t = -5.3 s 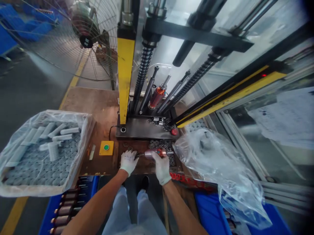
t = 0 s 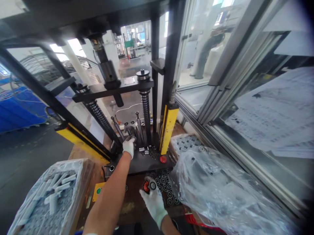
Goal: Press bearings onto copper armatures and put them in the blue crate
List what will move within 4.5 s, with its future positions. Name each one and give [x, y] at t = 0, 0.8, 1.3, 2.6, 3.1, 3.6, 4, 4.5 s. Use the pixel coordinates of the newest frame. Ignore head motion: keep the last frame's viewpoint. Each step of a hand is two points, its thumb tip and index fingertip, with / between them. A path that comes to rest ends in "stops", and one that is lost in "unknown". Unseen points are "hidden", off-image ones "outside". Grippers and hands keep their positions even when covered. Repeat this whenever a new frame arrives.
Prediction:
copper armature: [149, 187] [137, 134] [130, 130] hidden hidden [130, 132] stops
copper armature: hidden hidden hidden outside outside outside [149, 200] [132, 192]
left hand: [135, 136]/[134, 135] [102, 200]/[100, 189] [101, 200]/[98, 189] outside outside unknown
right hand: [143, 188]/[144, 181] [128, 133]/[136, 130] [122, 135]/[131, 128] unknown

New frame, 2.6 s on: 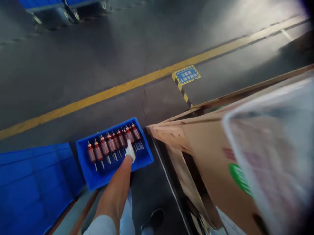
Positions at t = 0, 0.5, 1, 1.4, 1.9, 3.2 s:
copper armature: [129, 136] [118, 162] hidden hidden hidden hidden
left hand: [130, 139]/[134, 143] [114, 160]/[124, 164] unknown

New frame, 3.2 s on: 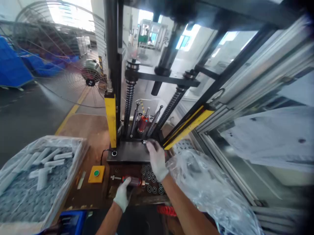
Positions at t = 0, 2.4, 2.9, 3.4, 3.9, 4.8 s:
copper armature: [132, 181] [131, 174] [145, 186] [151, 182] [149, 181] [160, 139]
steel ball bearing: hidden [128, 170] [146, 188] [152, 182] [150, 182] [171, 142]
left hand: [131, 177]/[132, 177] [138, 179]/[134, 173] [150, 155]/[150, 142] [141, 155]/[140, 146] [142, 149]/[140, 146] [142, 145]/[142, 142]
right hand: [147, 143]/[146, 141] [193, 223]/[195, 213] [139, 186]/[143, 176] [144, 181]/[146, 173] [144, 182]/[145, 173] [158, 138]/[161, 134]

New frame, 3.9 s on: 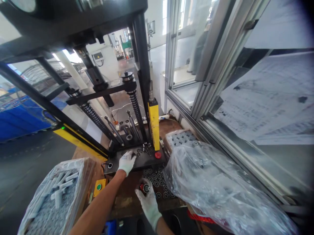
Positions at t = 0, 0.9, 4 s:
copper armature: [144, 187] [136, 144] [125, 130]
steel ball bearing: [146, 188] [143, 144] hidden
left hand: [134, 155]/[134, 152] [128, 152]/[130, 149] outside
right hand: [139, 189]/[141, 180] [129, 143]/[135, 138] outside/[109, 226]

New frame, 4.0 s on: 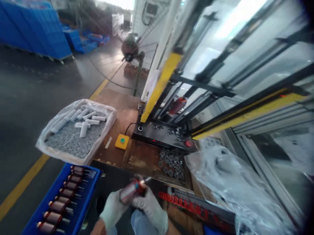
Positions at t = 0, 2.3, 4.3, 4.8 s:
copper armature: [132, 191] [155, 160] [153, 156] [175, 162]
left hand: [128, 201]/[127, 193] [154, 155]/[153, 155] [157, 154]/[154, 152] [162, 144]/[161, 135]
right hand: [136, 197]/[137, 176] [189, 129]/[183, 129] outside [172, 155]/[171, 152]

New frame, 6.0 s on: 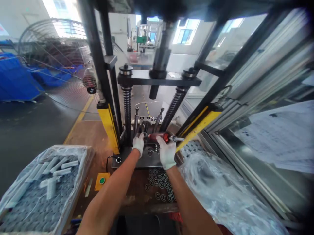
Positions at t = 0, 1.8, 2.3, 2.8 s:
left hand: [143, 137]/[144, 137] outside outside outside

